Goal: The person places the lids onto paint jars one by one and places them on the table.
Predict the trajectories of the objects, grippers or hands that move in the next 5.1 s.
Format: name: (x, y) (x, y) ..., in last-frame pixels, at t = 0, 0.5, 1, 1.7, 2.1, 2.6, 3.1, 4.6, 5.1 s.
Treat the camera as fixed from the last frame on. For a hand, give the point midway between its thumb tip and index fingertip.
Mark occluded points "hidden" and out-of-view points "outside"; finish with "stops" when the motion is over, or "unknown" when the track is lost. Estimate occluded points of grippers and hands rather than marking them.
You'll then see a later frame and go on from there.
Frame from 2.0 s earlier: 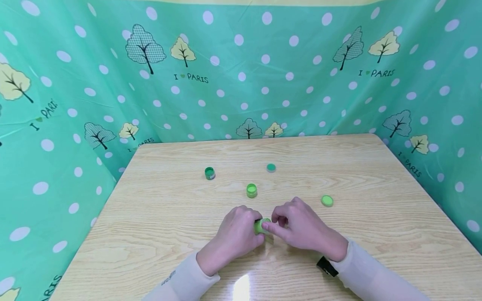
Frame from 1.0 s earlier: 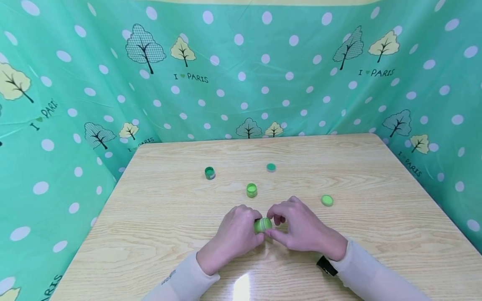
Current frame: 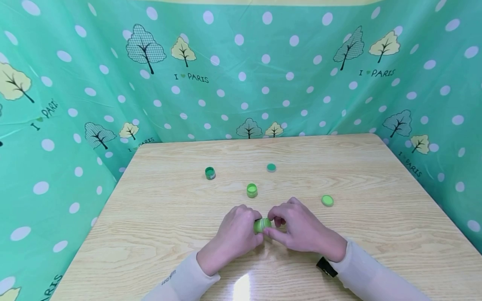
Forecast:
light green paint jar with lid: (262, 225) (262, 223) (257, 217) (240, 206) (226, 200) (214, 199) (210, 201) stops
left hand: (256, 236) (258, 230) (253, 222) (238, 213) (224, 207) (211, 203) (206, 206) (206, 173) (205, 170)
right hand: (264, 230) (265, 225) (270, 218) (277, 208) (282, 208) (286, 210) (287, 211) (284, 208) (282, 205)

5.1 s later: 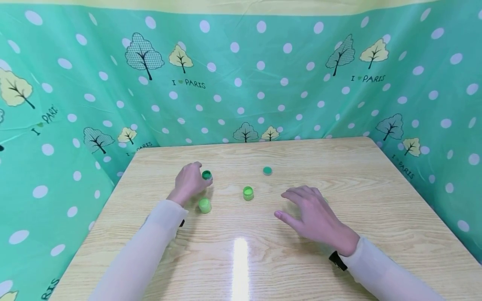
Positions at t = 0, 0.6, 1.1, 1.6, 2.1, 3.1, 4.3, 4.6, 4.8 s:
dark green paint jar: (207, 176) (207, 176) (206, 176) (209, 176) (217, 179) (229, 189) (240, 201) (242, 203) (243, 204)
left hand: (202, 173) (202, 176) (202, 181) (205, 180) (215, 182) (228, 195) (237, 207) stops
right hand: (277, 206) (273, 201) (269, 196) (268, 187) (266, 181) (265, 170) stops

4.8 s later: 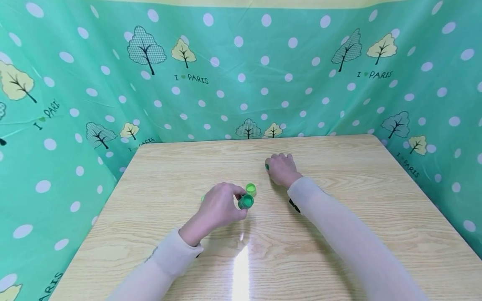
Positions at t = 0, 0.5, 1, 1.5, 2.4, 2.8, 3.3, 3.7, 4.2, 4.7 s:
dark green paint jar: (246, 201) (247, 204) (249, 204) (250, 205) (253, 206) (254, 208) stops
dark green lid: (267, 166) (269, 166) (272, 165) (273, 168) (272, 179) (272, 183) (272, 191) (272, 197) (267, 204) (265, 206)
left hand: (243, 207) (244, 209) (246, 211) (248, 211) (250, 213) (251, 213) (251, 215) stops
right hand: (266, 170) (267, 169) (268, 166) (268, 168) (266, 180) (266, 184) (266, 193) (265, 200) (262, 207) (260, 209)

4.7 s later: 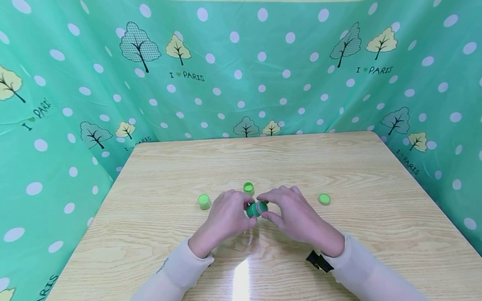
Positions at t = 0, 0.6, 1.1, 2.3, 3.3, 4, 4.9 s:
right hand: (257, 210) (257, 211) (256, 212) (256, 212) (258, 215) (261, 218) (268, 215)

